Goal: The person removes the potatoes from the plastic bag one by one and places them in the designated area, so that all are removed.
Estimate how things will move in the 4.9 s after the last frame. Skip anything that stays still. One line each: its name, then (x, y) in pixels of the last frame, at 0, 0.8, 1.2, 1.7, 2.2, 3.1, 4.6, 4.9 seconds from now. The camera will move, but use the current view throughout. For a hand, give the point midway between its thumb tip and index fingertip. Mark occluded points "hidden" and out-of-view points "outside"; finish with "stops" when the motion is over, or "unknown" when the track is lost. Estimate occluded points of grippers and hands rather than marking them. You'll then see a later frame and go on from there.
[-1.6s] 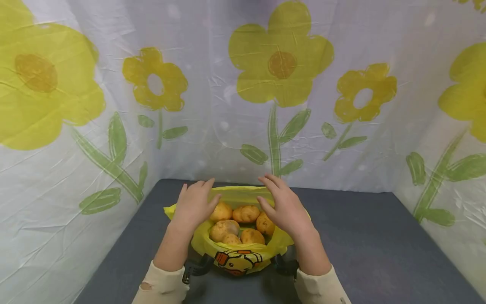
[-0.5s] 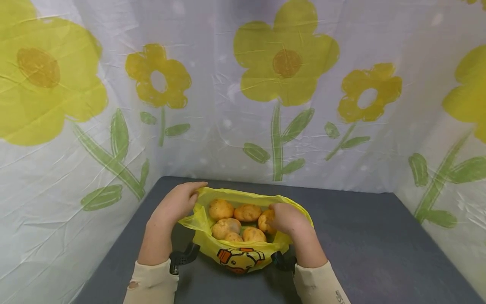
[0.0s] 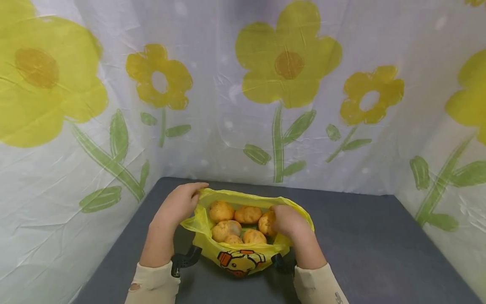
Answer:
potato: (269, 224) (269, 225) (271, 225) (268, 222) (263, 213) (285, 195) (318, 209) (317, 213)
right hand: (267, 218) (270, 221) (272, 224) (266, 220) (261, 210) (284, 195) (318, 208) (316, 213)

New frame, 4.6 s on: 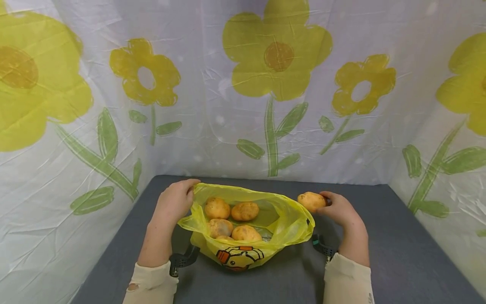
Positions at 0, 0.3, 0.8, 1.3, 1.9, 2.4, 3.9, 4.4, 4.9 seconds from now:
right hand: (312, 201) (310, 206) (307, 209) (308, 208) (300, 187) (271, 195) (246, 213) stops

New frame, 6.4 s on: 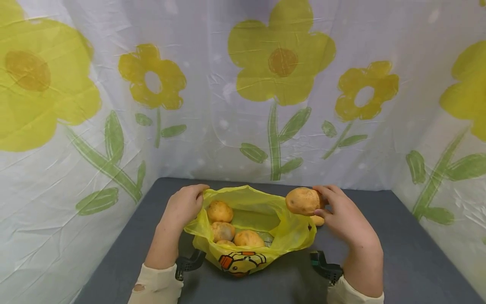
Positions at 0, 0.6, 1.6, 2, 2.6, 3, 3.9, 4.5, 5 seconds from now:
potato: (304, 201) (321, 202) (343, 212) (346, 216) stops
right hand: (306, 200) (325, 201) (345, 211) (348, 216) (349, 216) (348, 214) (343, 201) (309, 190) (273, 204)

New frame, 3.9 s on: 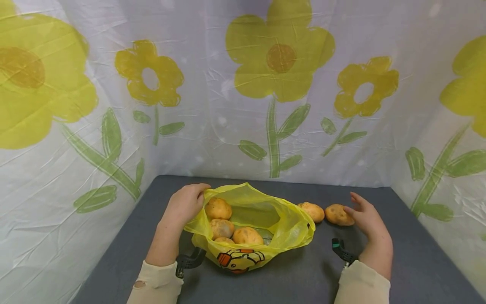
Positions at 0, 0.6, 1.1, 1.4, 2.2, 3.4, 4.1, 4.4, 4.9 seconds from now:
potato: (248, 236) (248, 236) (248, 236) (248, 236) (245, 236) (251, 218) (274, 203) (282, 200) (286, 199)
right hand: (342, 199) (307, 188) (272, 202) (255, 216) (246, 236) (250, 216) (275, 203) (283, 200) (287, 198)

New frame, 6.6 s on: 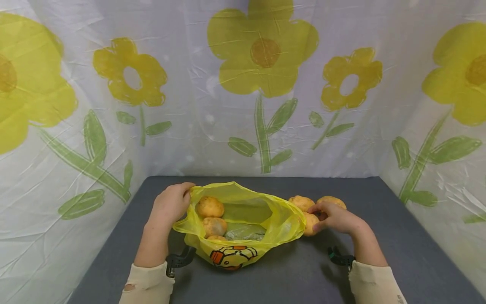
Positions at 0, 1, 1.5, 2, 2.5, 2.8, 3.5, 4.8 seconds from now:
potato: (216, 239) (216, 239) (216, 239) (216, 239) (216, 239) (216, 239) (217, 256) (231, 251)
right hand: (304, 220) (307, 219) (292, 195) (239, 230) (225, 249) (220, 258) (219, 255) (234, 244)

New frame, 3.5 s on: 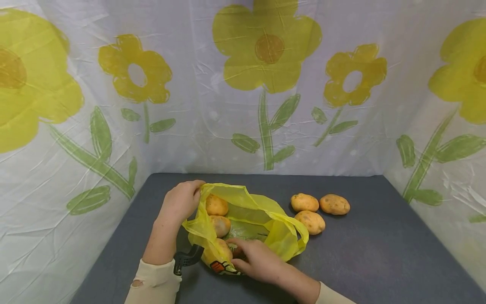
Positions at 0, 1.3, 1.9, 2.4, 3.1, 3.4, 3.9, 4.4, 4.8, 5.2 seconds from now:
potato: (221, 252) (235, 246) (238, 237) (241, 238) (260, 218) (269, 215) (284, 216) (306, 209) (325, 214) (339, 216)
right hand: (223, 251) (237, 240) (240, 237) (243, 238) (262, 222) (270, 220) (287, 217) (311, 213) (328, 213) (342, 216)

